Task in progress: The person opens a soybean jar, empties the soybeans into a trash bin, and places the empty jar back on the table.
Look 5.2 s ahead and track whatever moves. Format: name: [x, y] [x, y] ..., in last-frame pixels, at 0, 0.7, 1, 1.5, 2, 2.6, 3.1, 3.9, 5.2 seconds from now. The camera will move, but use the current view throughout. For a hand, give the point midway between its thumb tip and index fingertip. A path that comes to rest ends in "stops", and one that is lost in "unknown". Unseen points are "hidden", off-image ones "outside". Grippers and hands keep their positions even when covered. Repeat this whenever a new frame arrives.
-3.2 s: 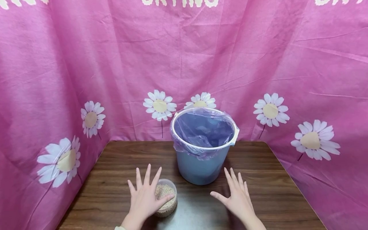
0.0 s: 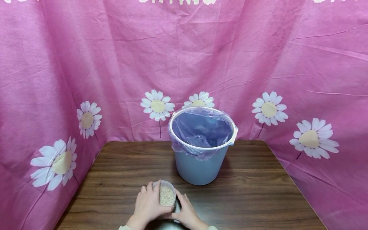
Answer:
clear plastic jar: [165, 200] [171, 201] [174, 200] [179, 199] [182, 196] [187, 195] [188, 197] [190, 192] [198, 188]
clear round jar lid: [163, 194] [170, 196] [173, 194] [178, 193] [180, 191] [185, 190] [186, 192] [187, 184] [165, 178]
left hand: [169, 196] [175, 200] [178, 198] [182, 197] [187, 192] [193, 192] [194, 198] [194, 190] [161, 173]
right hand: [172, 204] [175, 205] [177, 202] [182, 202] [185, 199] [192, 196] [193, 198] [195, 197] [206, 194]

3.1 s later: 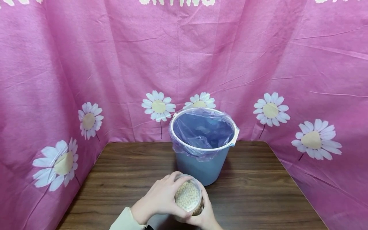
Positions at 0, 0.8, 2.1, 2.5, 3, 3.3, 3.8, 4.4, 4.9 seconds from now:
clear plastic jar: [189, 198] [191, 193] [199, 189] [201, 188] [204, 188] [206, 188] [212, 187] [222, 182] [231, 170]
clear round jar lid: [186, 194] [188, 185] [166, 179] [167, 181] [169, 185] [168, 190] [169, 200] [171, 205] [173, 206]
left hand: [195, 199] [195, 192] [162, 174] [158, 178] [157, 184] [156, 190] [157, 196] [161, 203] [160, 199]
right hand: [194, 200] [196, 198] [207, 195] [210, 194] [212, 193] [215, 193] [221, 192] [232, 188] [240, 175]

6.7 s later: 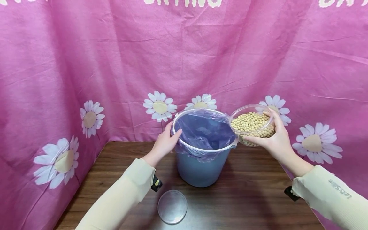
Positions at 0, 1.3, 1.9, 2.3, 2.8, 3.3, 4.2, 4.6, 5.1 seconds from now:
clear plastic jar: [252, 125] [248, 122] [246, 121] [246, 121] [244, 120] stops
right hand: [260, 124] [254, 121] [252, 120] [252, 119] [251, 120] [250, 119] stops

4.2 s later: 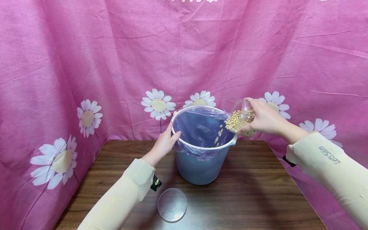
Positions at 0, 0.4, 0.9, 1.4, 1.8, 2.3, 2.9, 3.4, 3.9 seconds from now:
clear plastic jar: [241, 117] [241, 117] [241, 117] [240, 117] [238, 117] [237, 114] stops
right hand: [246, 117] [246, 116] [246, 116] [244, 116] [243, 115] [243, 113] [242, 113] [240, 113] [238, 114]

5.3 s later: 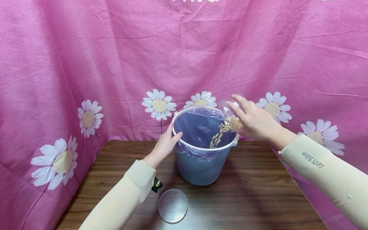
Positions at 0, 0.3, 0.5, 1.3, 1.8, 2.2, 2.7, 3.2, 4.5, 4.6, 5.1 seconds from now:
clear plastic jar: [234, 114] [234, 113] [233, 113] [227, 116] [227, 117] [233, 113] [237, 113] [222, 121] [236, 115] [237, 116] [243, 122]
right hand: [236, 117] [236, 116] [236, 116] [233, 116] [234, 119] [237, 117] [241, 116] [229, 125] [239, 118] [241, 119] [253, 125]

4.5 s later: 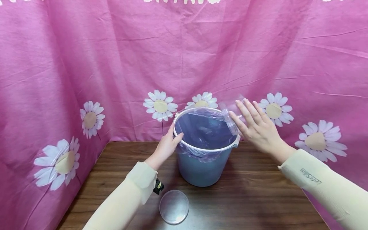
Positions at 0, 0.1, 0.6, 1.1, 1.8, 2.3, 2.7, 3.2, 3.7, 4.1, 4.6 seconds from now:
clear plastic jar: [236, 116] [238, 116] [243, 122] [254, 130] [263, 146] [264, 157] [263, 166] [258, 178] [252, 189] [250, 194] [248, 197]
right hand: [240, 118] [242, 120] [253, 125] [264, 135] [274, 153] [274, 165] [272, 174] [268, 187] [263, 197] [262, 201] [259, 204]

